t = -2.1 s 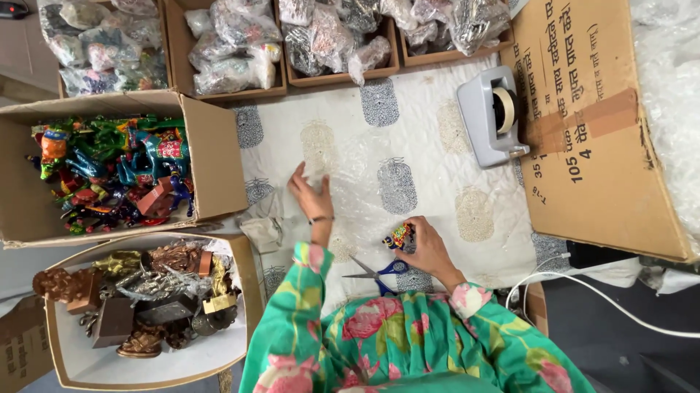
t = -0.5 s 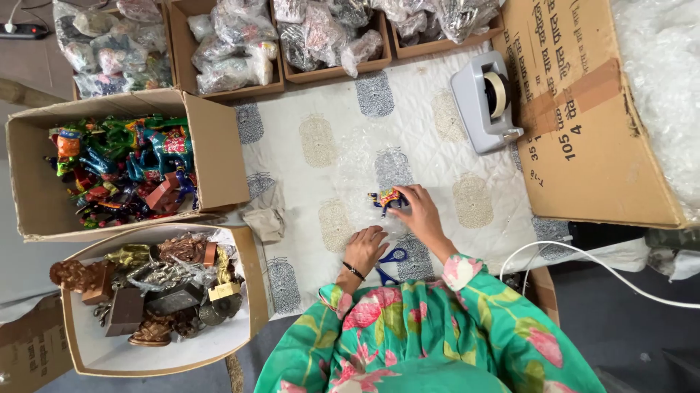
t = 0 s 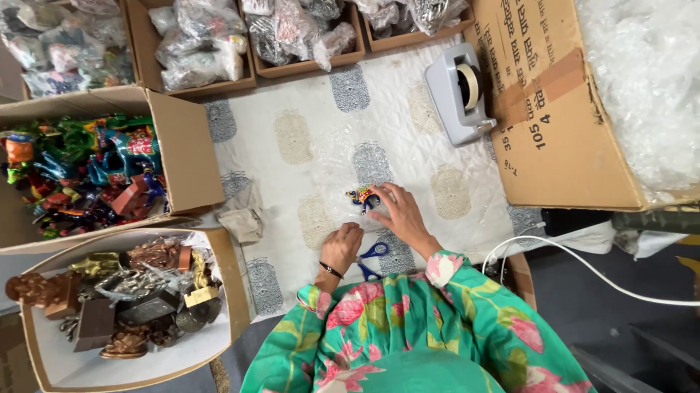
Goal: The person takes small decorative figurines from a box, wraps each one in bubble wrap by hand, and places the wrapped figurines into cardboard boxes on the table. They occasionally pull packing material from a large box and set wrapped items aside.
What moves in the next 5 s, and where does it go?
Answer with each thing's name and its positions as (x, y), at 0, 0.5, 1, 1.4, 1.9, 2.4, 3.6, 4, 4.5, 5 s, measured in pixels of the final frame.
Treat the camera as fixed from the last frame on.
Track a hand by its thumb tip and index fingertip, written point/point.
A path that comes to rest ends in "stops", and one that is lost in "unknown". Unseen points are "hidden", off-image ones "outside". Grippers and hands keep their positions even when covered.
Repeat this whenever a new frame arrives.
small colorful painted figurine: (363, 198) (367, 202) (366, 202) (369, 203) (370, 206) (368, 206) (371, 209) (373, 203) (376, 209) (372, 212)
clear bubble wrap sheet: (348, 188) (350, 189) (354, 184) (356, 182) (356, 182) (358, 183) (361, 186) (363, 187) (365, 192) (364, 200)
left hand: (360, 237)/(361, 231) (367, 234)/(357, 220) (370, 215)/(364, 201) (367, 210)/(363, 202) (377, 224)/(369, 203) (372, 220)/(371, 201) (370, 214)/(371, 200) (367, 207)/(368, 197) (367, 212)/(365, 205) (356, 225)/(347, 204)
right hand: (369, 216)/(374, 186) (383, 218)/(384, 208) (381, 215)/(376, 198) (378, 204)/(382, 201) (374, 199)/(380, 198) (373, 200)/(377, 195) (378, 215)/(373, 200) (377, 211)/(375, 195) (378, 218)/(384, 203) (377, 215)/(386, 204)

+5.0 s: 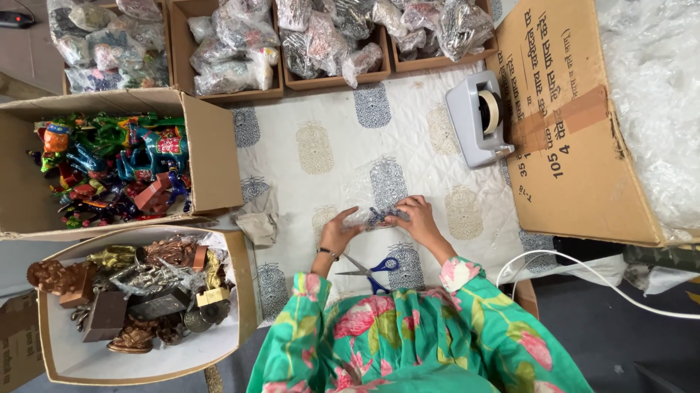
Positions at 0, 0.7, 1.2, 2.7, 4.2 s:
small colorful painted figurine: (382, 217) (384, 217) (379, 220) (376, 220) (368, 212)
left hand: (364, 229)/(357, 208) (384, 238)/(359, 205) (383, 236)/(356, 206) (373, 234)/(367, 208) (357, 224)/(352, 227)
right hand: (386, 221)/(395, 211) (383, 220)/(394, 210) (399, 207)/(411, 194) (387, 229)/(381, 205) (379, 210)/(386, 207)

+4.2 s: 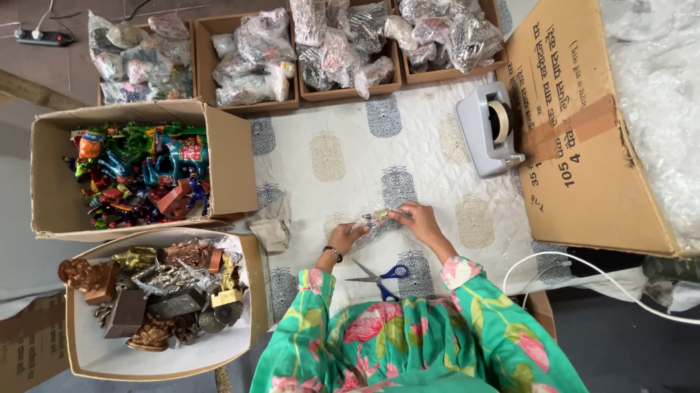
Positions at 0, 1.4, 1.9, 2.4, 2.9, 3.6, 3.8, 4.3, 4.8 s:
left hand: (368, 229)/(363, 232) (375, 208)/(367, 206) (378, 216)/(372, 196) (379, 216)/(373, 209) (378, 217)/(376, 212) (382, 234)/(380, 218) (382, 237)/(380, 216) stops
right hand: (389, 215)/(397, 213) (385, 215)/(398, 213) (385, 214)/(398, 213) (386, 211)/(393, 182) (394, 224)/(392, 219) (392, 230)/(387, 219) (394, 231)/(389, 220) (404, 235)/(402, 231) (450, 243)/(449, 237)

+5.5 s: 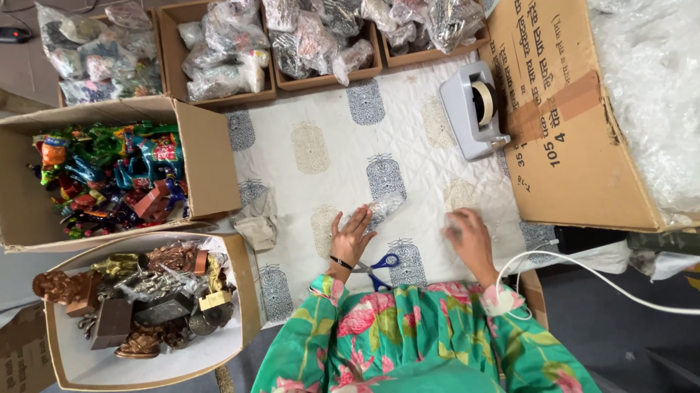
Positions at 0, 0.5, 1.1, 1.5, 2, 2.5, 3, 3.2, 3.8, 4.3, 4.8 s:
clear bubble wrap sheet: (378, 211) (379, 209) (379, 211) (379, 212) (380, 210) (380, 211) (374, 216) (374, 216) (361, 232) (368, 225) (373, 220)
left hand: (374, 234)/(370, 211) (374, 234)/(368, 210) (374, 235)/(369, 212) (374, 236)/(369, 212) (374, 236)/(370, 212) (375, 235)/(370, 212) (370, 235)/(369, 213) (373, 236)/(370, 215) (342, 223)/(334, 212) (372, 216)/(363, 213) (375, 223)/(364, 214)
right hand: (445, 232)/(450, 213) (445, 230)/(465, 205) (414, 211)/(435, 187) (441, 232)/(443, 222) (452, 216)/(456, 212) (469, 213)/(477, 207) (377, 233)/(371, 209) (380, 230)/(373, 212) (380, 232)/(374, 217) (384, 232)/(376, 219) (386, 231)/(380, 221)

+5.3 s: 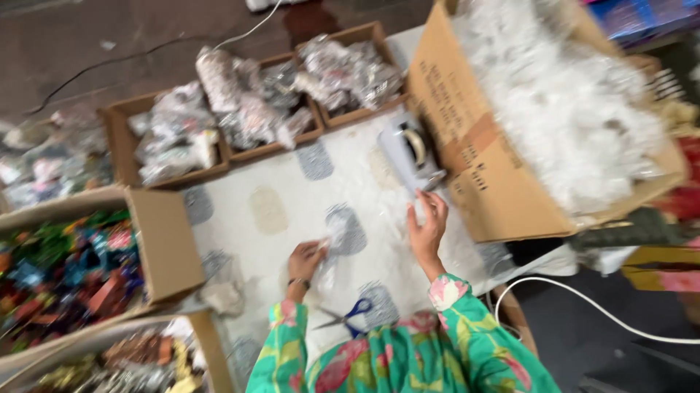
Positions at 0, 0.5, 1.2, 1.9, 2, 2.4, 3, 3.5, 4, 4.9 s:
strip of clear tape: hidden hidden (439, 168) (442, 176) (443, 176) (441, 177) (444, 213) (331, 243) (331, 245) hidden
right hand: (405, 206)/(413, 190) (429, 170)/(438, 169) (437, 164)/(441, 164) (442, 175)/(454, 177) (443, 176)/(455, 179) (441, 180)/(452, 183) (439, 213)/(450, 211) (331, 245)/(339, 240) (332, 244)/(342, 239) (348, 247)/(353, 243)

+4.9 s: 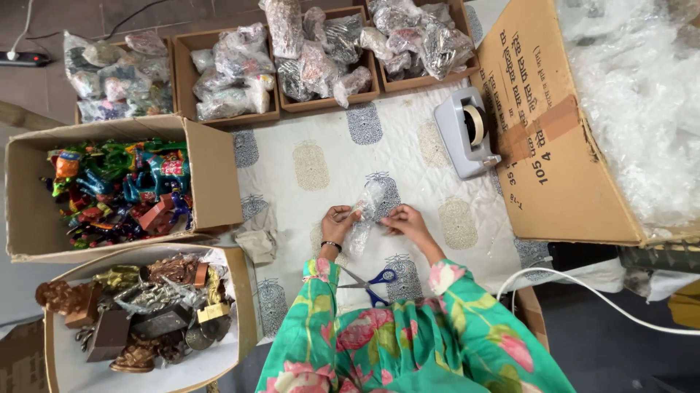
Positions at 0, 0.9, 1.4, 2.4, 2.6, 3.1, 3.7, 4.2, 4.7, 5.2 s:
small colorful painted figurine: (361, 214) (374, 231) (361, 228) (347, 236) (346, 235) (348, 234) (355, 231) (368, 231) (361, 233) (363, 235)
clear bubble wrap sheet: (364, 214) (375, 228) (358, 239) (346, 231) (346, 231) (347, 230) (354, 227) (367, 225) stops
left hand: (359, 213)/(349, 208) (374, 245)/(358, 233) (330, 264)/(312, 239) (351, 248)/(344, 235) (352, 247)/(343, 221) (353, 242)/(347, 219) (357, 242)/(353, 222) (333, 231)/(326, 237) (354, 241)/(339, 237) (357, 239)/(354, 235)
right hand: (384, 219)/(389, 216) (381, 219)/(385, 222) (373, 214)/(373, 214) (359, 236)/(357, 230) (360, 237)/(355, 232) (351, 244)/(359, 232) (363, 233)/(377, 218) (372, 229)/(383, 218) (367, 231)/(379, 228) (371, 232)/(378, 226)

